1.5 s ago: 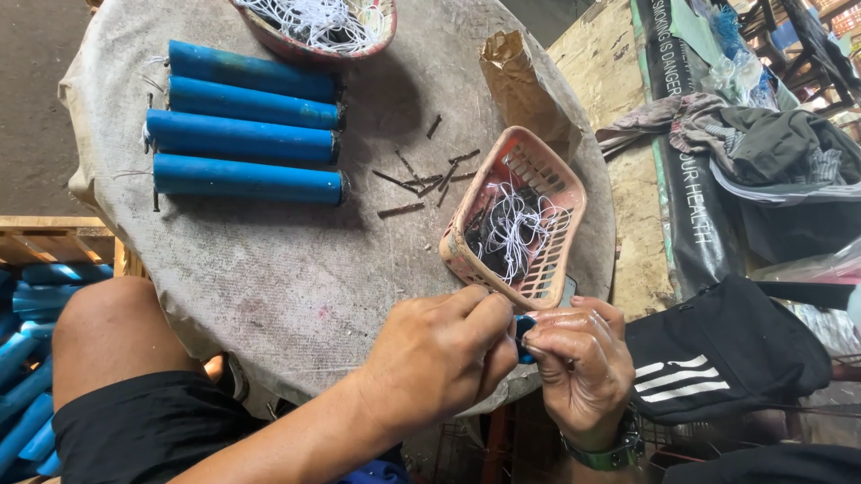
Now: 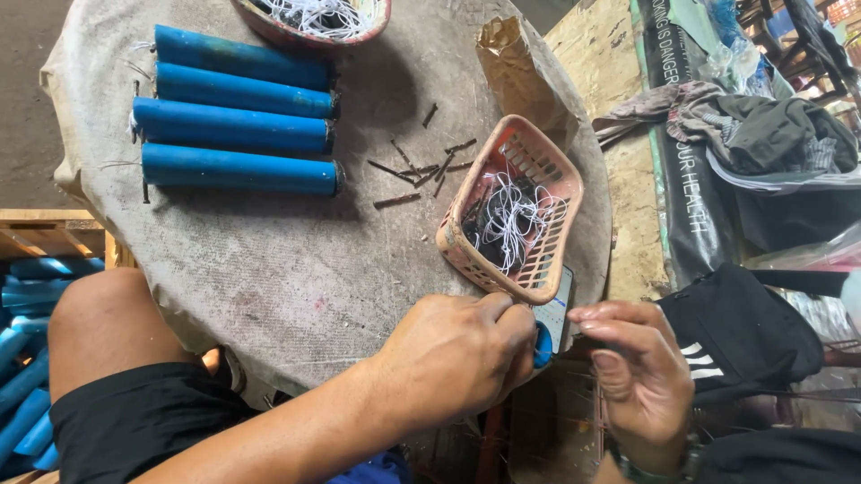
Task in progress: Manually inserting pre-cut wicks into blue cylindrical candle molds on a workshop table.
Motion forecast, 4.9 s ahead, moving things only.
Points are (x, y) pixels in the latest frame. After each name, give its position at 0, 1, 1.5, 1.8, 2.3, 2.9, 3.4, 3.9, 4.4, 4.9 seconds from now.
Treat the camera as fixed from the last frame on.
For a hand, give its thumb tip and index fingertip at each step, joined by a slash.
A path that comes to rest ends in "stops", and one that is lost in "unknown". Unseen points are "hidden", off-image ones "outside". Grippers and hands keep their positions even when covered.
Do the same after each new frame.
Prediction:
blue cylindrical candle mold: (541, 344) (510, 359) (504, 381) (503, 377) (508, 373) (508, 372) hidden hidden hidden hidden
left hand: (528, 345)/(509, 339) (514, 319)/(488, 317) (513, 327)/(491, 329) (516, 326)/(487, 329) (524, 325)/(492, 325) (521, 310)/(492, 319) (472, 302)/(456, 328) (471, 290)/(461, 342) (468, 285)/(459, 338) (472, 289)/(465, 342)
right hand: (604, 353)/(587, 331) (529, 355)/(519, 346) (535, 382)/(513, 362) (532, 374)/(522, 360) (526, 365)/(521, 356) (526, 366)/(519, 354) (537, 356)/(527, 358) (550, 356)/(542, 366) (557, 359)/(543, 365) (570, 368)/(541, 362)

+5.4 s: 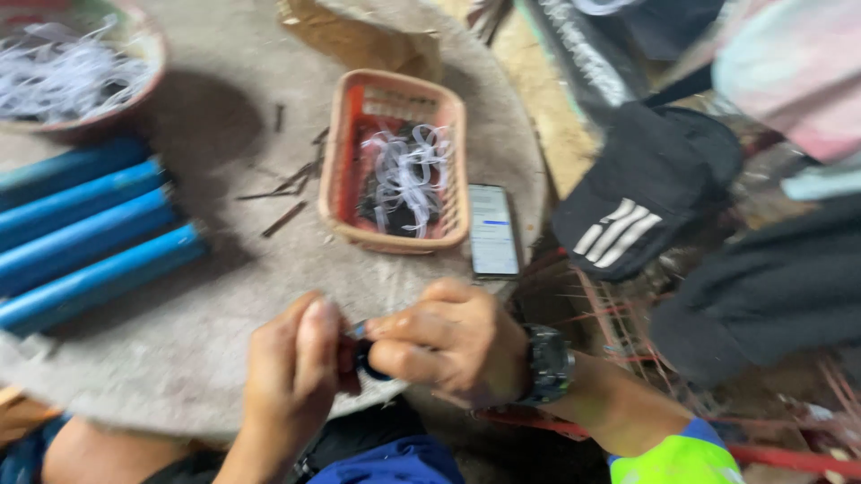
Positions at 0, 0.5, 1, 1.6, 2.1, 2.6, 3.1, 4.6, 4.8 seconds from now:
blue cylindrical candle mold: (370, 358) (374, 364) (376, 360) (370, 356) (368, 350) (372, 349) (379, 344) (423, 339) (425, 344)
rusty metal pin: (352, 338) (362, 338) (366, 335) (370, 330) (374, 322) (386, 326) (396, 318) (412, 329) (410, 333)
white wick string: hidden hidden hidden hidden (381, 352) (388, 351) (397, 345) (444, 344) (448, 347)
left hand: (321, 301)/(343, 354) (335, 301)/(350, 349) (339, 292)/(345, 342) (343, 281)/(346, 330) (353, 269)/(346, 314) (367, 268)/(361, 313) (371, 262)/(381, 296) (387, 280)/(386, 320) (383, 287)/(387, 326)
right hand: (399, 367)/(375, 355) (397, 358)/(388, 350) (397, 351)/(389, 343) (394, 343)/(387, 336) (389, 340)/(388, 332) (396, 339)/(397, 330) (404, 328)/(404, 326) (380, 356)/(415, 316) (377, 350)/(409, 325)

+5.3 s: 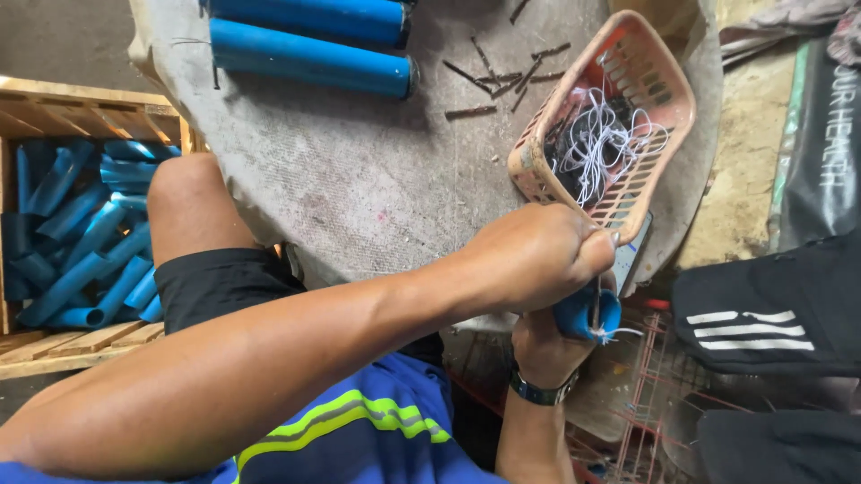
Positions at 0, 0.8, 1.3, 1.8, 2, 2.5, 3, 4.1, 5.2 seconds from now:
blue cylindrical candle mold: (587, 313) (557, 314) (559, 315) (599, 312) (608, 311) (632, 312) (619, 314) (604, 282) (628, 297)
rusty metal pin: (596, 301) (596, 309) (592, 308) (613, 304) (614, 309) (622, 316) hidden hidden hidden
white wick string: (608, 333) (591, 331) (593, 331) (630, 330) (637, 327) (650, 323) hidden hidden hidden
left hand: (620, 237)/(593, 273) (636, 253)/(586, 276) (628, 252)/(601, 276) (601, 261)/(572, 299) (589, 271)/(579, 318) (587, 311)/(573, 325) (709, 296)/(685, 238) (732, 261)/(709, 241) (777, 442)/(710, 313)
right hand: (538, 282)/(586, 259) (518, 298)/(566, 266) (526, 305)/(609, 245) (570, 292)/(591, 278) (621, 337)/(621, 280) (629, 306)/(612, 274) (595, 288)/(595, 260) (601, 267)/(591, 230) (632, 290)/(601, 280)

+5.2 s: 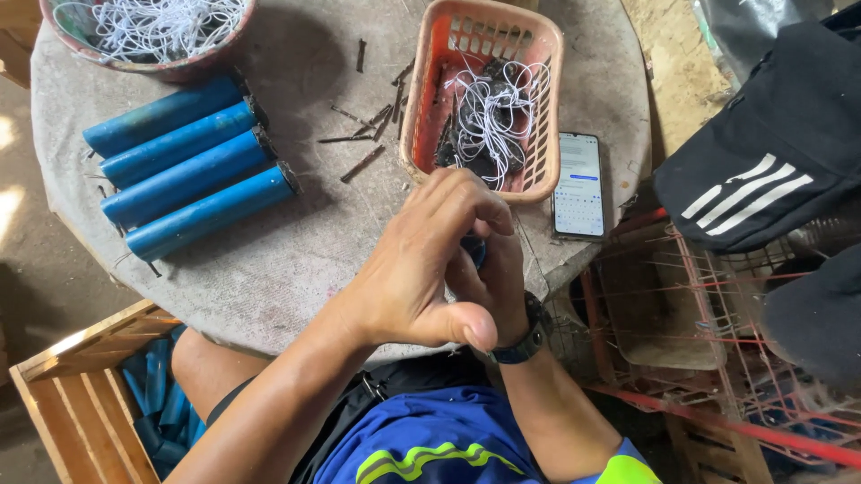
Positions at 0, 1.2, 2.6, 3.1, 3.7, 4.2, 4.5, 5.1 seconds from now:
blue cylindrical candle mold: (472, 250) (490, 273) (490, 293) (495, 284) (510, 280) (520, 271) (498, 275) (455, 283)
left hand: (477, 345)/(497, 236) (508, 412)/(525, 262) (448, 352)/(446, 366) (437, 380)/(424, 370) (517, 388)/(474, 330) (540, 361)/(495, 295) (540, 371)/(499, 301) (408, 271)/(376, 195)
right hand: (448, 249)/(458, 245) (453, 265)/(445, 244) (427, 333)/(426, 303) (439, 306)/(434, 296) (450, 306)/(446, 283) (455, 286)/(458, 268) (440, 288)/(457, 288) (437, 254)/(433, 215)

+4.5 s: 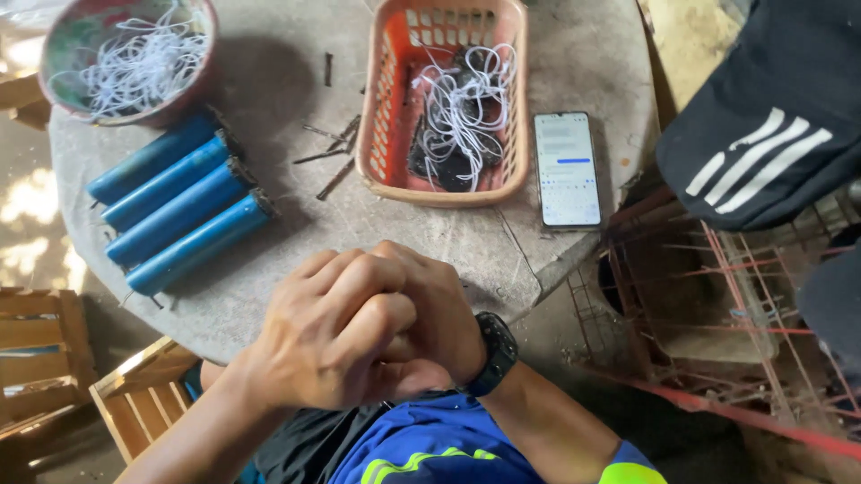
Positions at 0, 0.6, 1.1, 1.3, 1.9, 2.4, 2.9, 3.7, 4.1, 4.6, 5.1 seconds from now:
blue cylindrical candle mold: (426, 286) (369, 301) (359, 298) (320, 328) (303, 362) (305, 354) (306, 348) (321, 340) (321, 340) (325, 334) (328, 333)
rusty metal pin: hidden (342, 262) (356, 219) hidden hidden hidden hidden hidden hidden hidden hidden
white wick string: hidden hidden (398, 229) (351, 259) (333, 280) hidden hidden hidden hidden hidden hidden
left hand: (443, 395)/(406, 318) (272, 302)/(261, 222) (366, 353)/(335, 293) (317, 379)/(302, 308) (292, 400)/(307, 359) (302, 395)/(286, 333) (294, 399)/(287, 338) (307, 392)/(301, 332) (308, 397)/(299, 334) (312, 381)/(308, 318) (315, 386)/(309, 322)
right hand: (353, 308)/(383, 304) (338, 274)/(345, 231) (376, 226)/(374, 217) (353, 258)/(330, 244) (334, 282)/(329, 269) (344, 291)/(340, 290) (344, 288)/(344, 289) (367, 292)/(353, 294) (368, 289)/(356, 283) (365, 290)/(359, 290) (376, 293)/(362, 286)

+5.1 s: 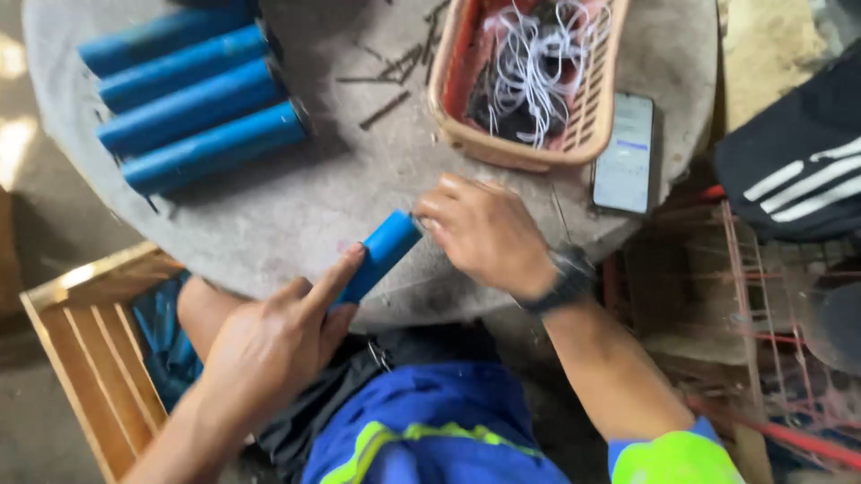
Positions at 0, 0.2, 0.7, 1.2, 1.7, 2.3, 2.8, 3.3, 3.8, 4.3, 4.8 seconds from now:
blue cylindrical candle mold: (373, 262) (368, 259) (362, 265) (349, 315) (364, 289) (374, 252) (358, 249) (354, 247) stops
rusty metal pin: hidden hidden (387, 216) (405, 235) (393, 253) (375, 257) (333, 252) (327, 264) (336, 267) (326, 264) (322, 264)
white wick string: hidden (413, 205) (415, 218) (418, 235) (414, 262) (371, 243) (361, 243) (359, 256) (355, 265) (354, 257) (352, 258)
left hand: (351, 315)/(354, 247) (352, 307)/(348, 238) (350, 305)/(341, 243) (324, 348)/(360, 287) (338, 331)/(355, 277) (317, 304)/(310, 288) (312, 299)/(311, 330) (305, 311)/(312, 328) (310, 314)/(317, 331) (297, 320)/(318, 325) (288, 323)/(328, 318)
right hand: (429, 229)/(415, 218) (434, 214)/(423, 209) (417, 226)/(421, 225) (428, 219)/(420, 226) (426, 261)/(423, 247) (350, 284)/(382, 221) (342, 254)/(363, 216) (333, 254)/(361, 211) (320, 259)/(355, 210) (321, 259)/(358, 208) (327, 262)/(355, 209)

